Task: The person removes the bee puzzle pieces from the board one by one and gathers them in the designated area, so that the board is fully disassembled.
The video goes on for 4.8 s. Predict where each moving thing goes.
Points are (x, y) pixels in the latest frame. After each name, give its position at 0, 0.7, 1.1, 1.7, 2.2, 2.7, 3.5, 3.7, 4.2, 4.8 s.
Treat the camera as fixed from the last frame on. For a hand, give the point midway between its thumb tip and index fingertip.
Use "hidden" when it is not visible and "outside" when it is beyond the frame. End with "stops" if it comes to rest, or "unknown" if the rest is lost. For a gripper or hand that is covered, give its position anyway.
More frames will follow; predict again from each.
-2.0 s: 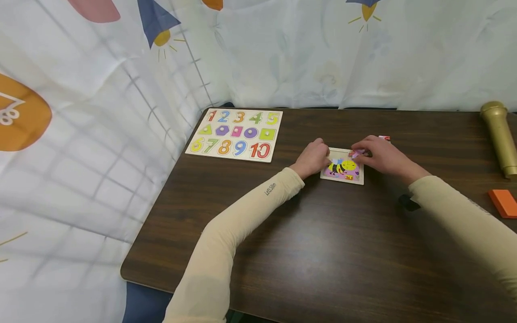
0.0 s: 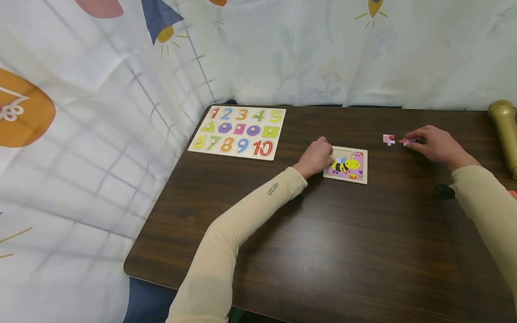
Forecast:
right hand: (403, 140) (402, 137) (357, 154) (348, 159) stops

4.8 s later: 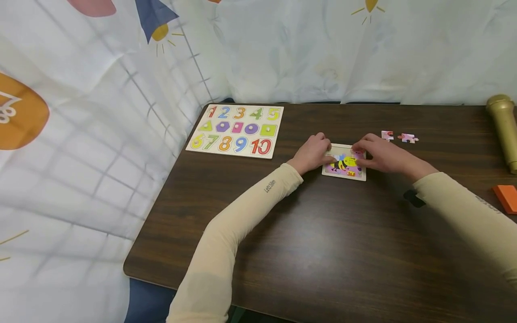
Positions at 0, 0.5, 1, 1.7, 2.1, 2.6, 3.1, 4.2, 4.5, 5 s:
pink jigsaw corner piece with yellow tab: (357, 153) (358, 153) (364, 153) (429, 134) (433, 140) stops
right hand: (350, 158) (352, 159) (358, 156) (425, 133) (433, 137) (431, 138) (432, 138) (345, 156) (338, 160) (332, 158)

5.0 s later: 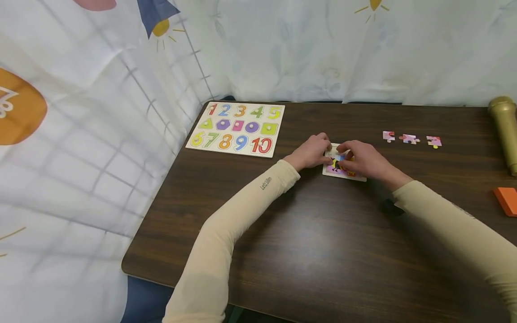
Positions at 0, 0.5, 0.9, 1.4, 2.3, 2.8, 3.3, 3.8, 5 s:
pink jigsaw piece with bee tail and wing: (335, 160) (334, 158) (334, 157) (335, 157) (338, 158) (339, 158) (342, 157) (361, 154) (387, 149)
right hand: (333, 158) (329, 158) (330, 157) (331, 156) (334, 158) (333, 159) (337, 159) (357, 156) (384, 148)

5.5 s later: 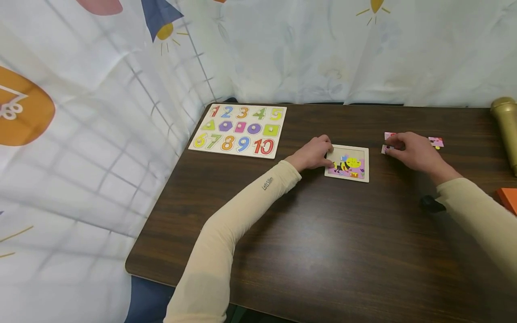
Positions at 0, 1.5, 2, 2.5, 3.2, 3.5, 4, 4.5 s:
right hand: (381, 147) (342, 160) (339, 161) (340, 159) (340, 158) (341, 156) stops

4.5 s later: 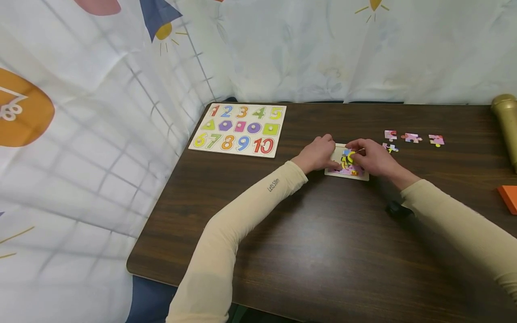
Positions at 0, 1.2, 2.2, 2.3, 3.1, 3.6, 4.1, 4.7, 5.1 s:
jigsaw piece with bee stripes and blue wing: (347, 157) (346, 158) (351, 153) (351, 153) (380, 149) (412, 150) stops
right hand: (344, 152) (341, 157) (341, 157) (341, 157) (371, 151) (406, 151) (405, 150) (386, 151) (358, 158)

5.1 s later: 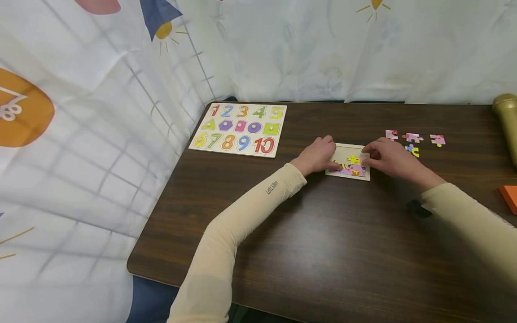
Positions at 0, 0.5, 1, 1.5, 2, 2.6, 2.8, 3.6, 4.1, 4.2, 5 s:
jigsaw piece with yellow bee face: (356, 161) (356, 160) (355, 159) (353, 156) (353, 155) (352, 156) (352, 156) (355, 156) (357, 155) (359, 155) (431, 150)
right hand: (359, 158) (356, 160) (355, 160) (350, 157) (348, 156) (344, 158) (345, 159) (347, 158) (350, 158) (353, 157) (430, 150)

